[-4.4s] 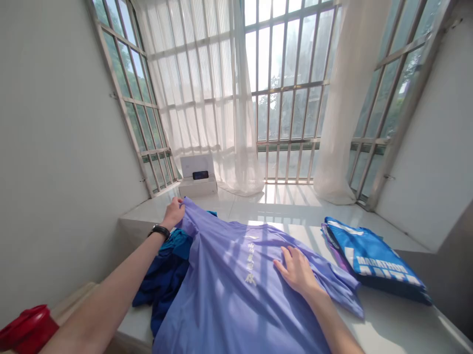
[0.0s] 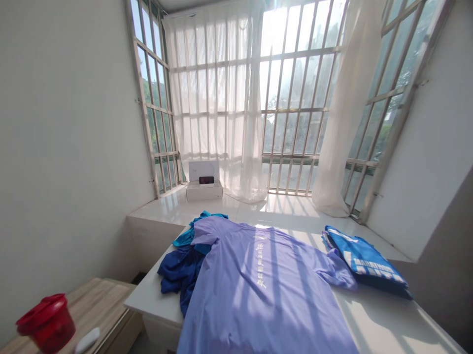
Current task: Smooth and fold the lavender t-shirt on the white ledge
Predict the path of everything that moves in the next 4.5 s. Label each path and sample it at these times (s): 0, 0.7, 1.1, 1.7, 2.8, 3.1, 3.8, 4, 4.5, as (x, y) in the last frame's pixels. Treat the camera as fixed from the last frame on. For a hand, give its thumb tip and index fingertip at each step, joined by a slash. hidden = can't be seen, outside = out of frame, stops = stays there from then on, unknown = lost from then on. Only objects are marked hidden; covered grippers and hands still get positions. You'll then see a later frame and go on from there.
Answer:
lavender t-shirt: hidden hidden (261, 288) (261, 289) (255, 275) (254, 267) stops

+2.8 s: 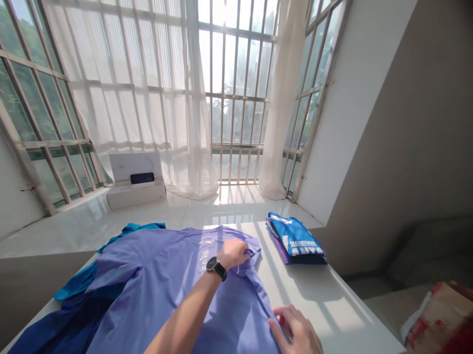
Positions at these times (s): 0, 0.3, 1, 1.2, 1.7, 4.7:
lavender t-shirt: (194, 300) (195, 286) (188, 289) (190, 289) (191, 289) (187, 297)
left hand: (248, 253)/(246, 257) (243, 234)/(243, 241) unknown

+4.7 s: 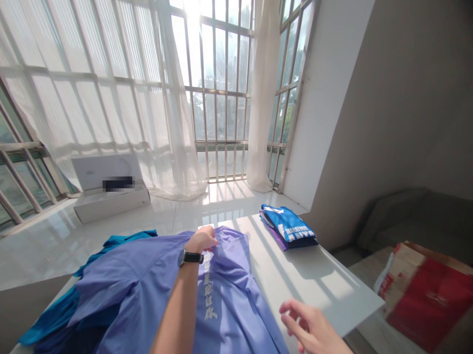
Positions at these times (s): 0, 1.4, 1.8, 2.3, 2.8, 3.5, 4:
lavender t-shirt: (192, 303) (196, 304) (203, 300) stops
left hand: (219, 240)/(216, 240) (215, 237)/(216, 233) (212, 235)/(215, 234) (228, 254)/(223, 255) (219, 259)/(221, 259) (215, 235)/(217, 236) (234, 242)/(236, 239)
right hand: (278, 299)/(275, 308) (246, 227)/(243, 227) (239, 240)/(234, 241) (239, 238)/(235, 241) (238, 240)/(235, 241) stops

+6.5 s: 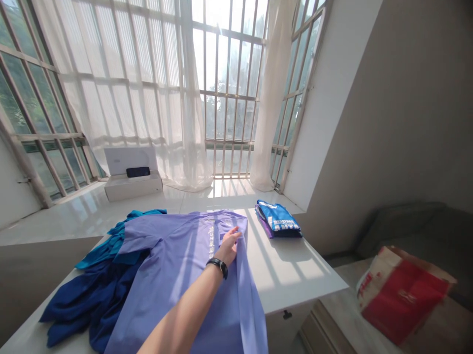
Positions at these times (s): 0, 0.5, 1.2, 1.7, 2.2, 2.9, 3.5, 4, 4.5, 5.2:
lavender t-shirt: (198, 280) (197, 282) (201, 271) (209, 262) stops
left hand: (243, 231)/(239, 226) (236, 228)/(234, 224) (209, 252)/(207, 241) (217, 241)/(215, 234) (232, 221)/(228, 222) (225, 219)/(224, 216) (227, 219)/(226, 208) (222, 223)/(226, 208) (235, 228)/(234, 218) (234, 227)/(234, 219)

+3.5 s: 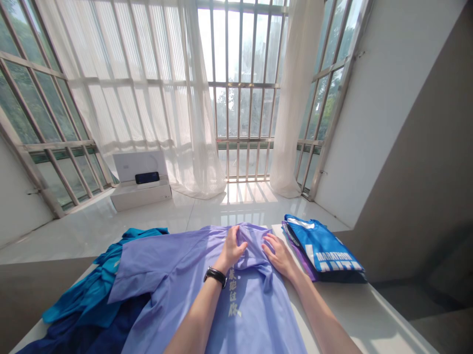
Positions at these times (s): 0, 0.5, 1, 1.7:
left hand: (244, 243)/(243, 227) (237, 249)/(242, 227) (256, 258)/(253, 241) (254, 256)/(253, 242)
right hand: (263, 244)/(262, 238) (264, 242)/(266, 234) (262, 246)/(265, 237) (257, 253)/(259, 240)

